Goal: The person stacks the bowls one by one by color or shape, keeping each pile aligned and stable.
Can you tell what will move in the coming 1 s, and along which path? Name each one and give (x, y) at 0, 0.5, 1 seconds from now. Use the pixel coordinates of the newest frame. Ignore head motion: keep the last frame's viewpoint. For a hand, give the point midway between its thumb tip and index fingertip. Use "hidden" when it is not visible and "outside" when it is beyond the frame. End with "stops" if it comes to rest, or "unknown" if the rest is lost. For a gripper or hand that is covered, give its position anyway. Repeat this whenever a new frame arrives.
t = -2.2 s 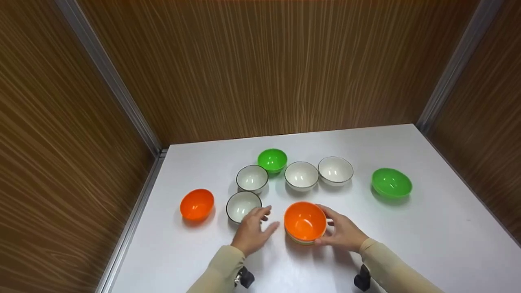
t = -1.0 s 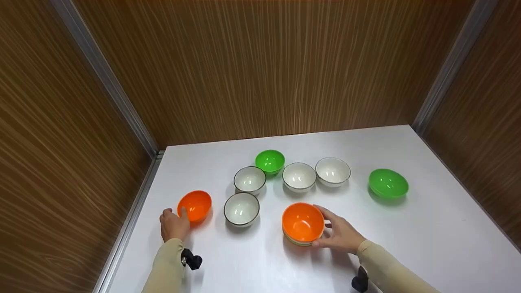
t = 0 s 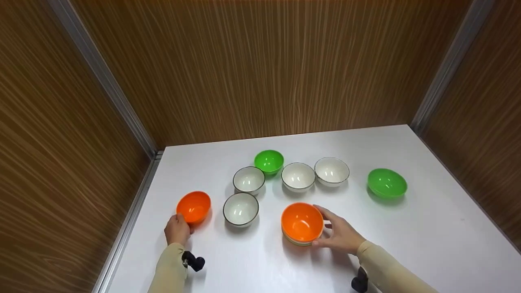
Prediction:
orange plastic bowl: (194, 208) (192, 208) (207, 191)
left hand: (187, 213) (184, 213) (199, 193)

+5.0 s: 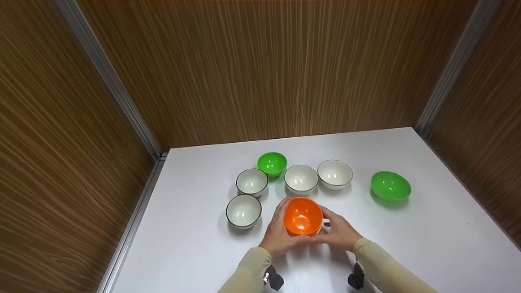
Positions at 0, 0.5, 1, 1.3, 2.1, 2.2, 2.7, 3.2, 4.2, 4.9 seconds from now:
right hand: (313, 219) (314, 219) (314, 219) (314, 219) (322, 217) (329, 212) (392, 190) (415, 193) (408, 194) (403, 190)

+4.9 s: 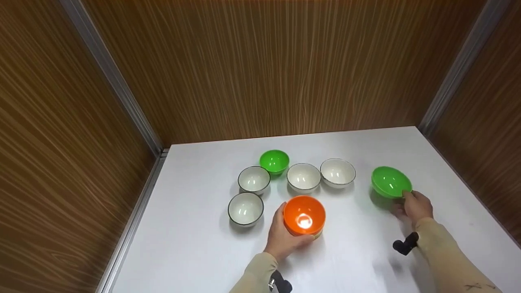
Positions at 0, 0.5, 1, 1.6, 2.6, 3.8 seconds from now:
orange plastic bowl: (304, 215) (304, 215) (304, 215) (304, 224) (309, 233) (309, 233)
green plastic bowl: (392, 182) (373, 175) (345, 180) (312, 199) (305, 210) (304, 213)
right hand: (407, 190) (391, 180) (364, 179) (331, 189) (324, 196) (323, 199)

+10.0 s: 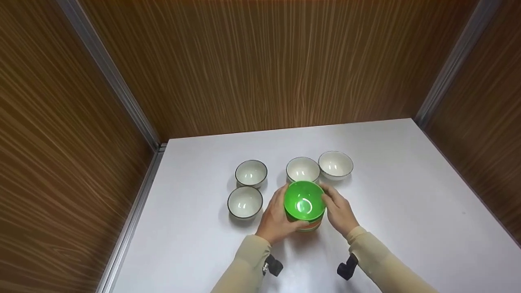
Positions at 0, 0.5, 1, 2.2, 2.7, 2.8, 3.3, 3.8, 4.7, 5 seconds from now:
green plastic bowl: (304, 201) (303, 202) (303, 203) (293, 194) (291, 188) stops
stack of orange and cream bowls: (309, 229) (309, 229) (309, 229) (293, 218) (291, 213) stops
left hand: (302, 200) (302, 202) (300, 203) (290, 208) (289, 204) (290, 204) (289, 203) (289, 203) (289, 205) (289, 212)
right hand: (325, 186) (323, 189) (325, 188) (306, 206) (306, 201) (306, 201) (307, 201) (307, 201) (313, 203) (337, 191)

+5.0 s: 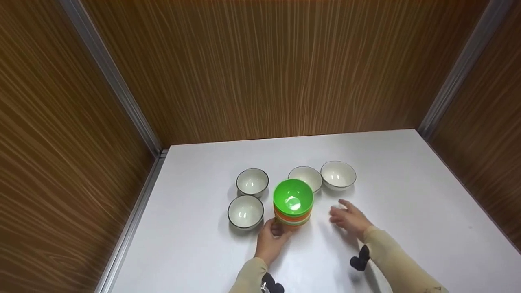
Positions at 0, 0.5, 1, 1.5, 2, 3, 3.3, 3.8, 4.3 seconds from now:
white ceramic bowl with dark rim: (338, 175) (338, 175) (338, 175) (340, 178) (343, 193) (329, 238) (318, 247) (314, 248) (314, 248)
left hand: (290, 222) (295, 231) (302, 233) (302, 233) (306, 234) (322, 240) (314, 244) (309, 245) (309, 245)
right hand: (340, 202) (358, 184) (353, 181) (359, 183) (364, 191) (339, 221) (328, 234) (327, 245) (327, 245)

